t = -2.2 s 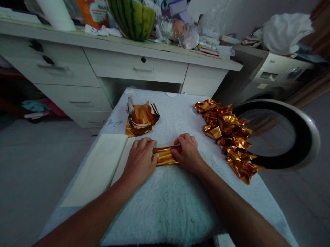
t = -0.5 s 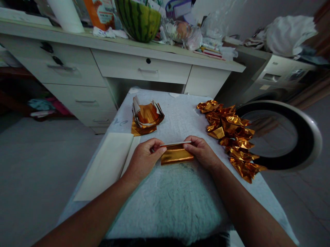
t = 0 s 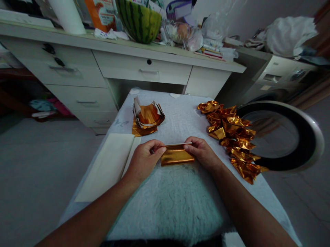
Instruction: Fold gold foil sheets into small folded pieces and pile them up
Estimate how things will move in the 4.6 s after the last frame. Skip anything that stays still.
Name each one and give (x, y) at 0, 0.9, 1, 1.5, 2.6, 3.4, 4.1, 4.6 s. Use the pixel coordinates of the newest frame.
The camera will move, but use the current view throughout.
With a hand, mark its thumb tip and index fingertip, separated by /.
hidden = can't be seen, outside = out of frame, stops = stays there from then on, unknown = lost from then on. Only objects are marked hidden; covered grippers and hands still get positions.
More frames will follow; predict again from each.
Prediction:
left hand: (165, 148)/(166, 150) (164, 147)/(165, 151) (163, 147)/(164, 151) (163, 147)/(164, 150) (163, 147)/(164, 150) (163, 148)/(163, 152) (161, 153)/(164, 151) (162, 153)/(165, 154)
right hand: (184, 146)/(186, 149) (183, 145)/(185, 150) (183, 145)/(184, 151) (183, 145)/(183, 150) (182, 146)/(183, 150) (182, 146)/(183, 151) (181, 150)/(185, 147) (183, 150)/(179, 151)

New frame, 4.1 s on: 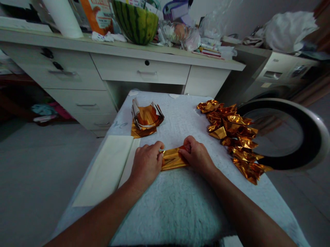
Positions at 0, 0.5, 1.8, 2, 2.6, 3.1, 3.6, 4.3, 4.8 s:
left hand: (161, 154)/(164, 152) (162, 154)/(165, 155) (166, 168)/(165, 156) (166, 170)/(164, 156) (162, 170)/(165, 156) (162, 171)/(165, 156) (161, 171)/(165, 157) (164, 175)/(166, 155) (168, 170)/(169, 173)
right hand: (181, 150)/(185, 148) (183, 151)/(179, 152) (173, 166)/(169, 164) (174, 165)/(169, 162) (165, 168)/(170, 158) (176, 167)/(181, 149) (189, 165)/(191, 146) (179, 170)/(176, 166) (179, 172)/(178, 168)

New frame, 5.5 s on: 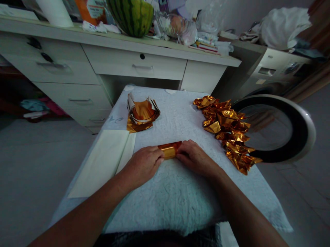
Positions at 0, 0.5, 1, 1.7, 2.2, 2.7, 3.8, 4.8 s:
left hand: (162, 159)/(162, 163) (157, 157)/(156, 162) (155, 157)/(153, 162) (155, 155)/(153, 163) (154, 158)/(152, 162) (153, 157)/(153, 162) (156, 156)/(155, 160) (154, 157)/(153, 156)

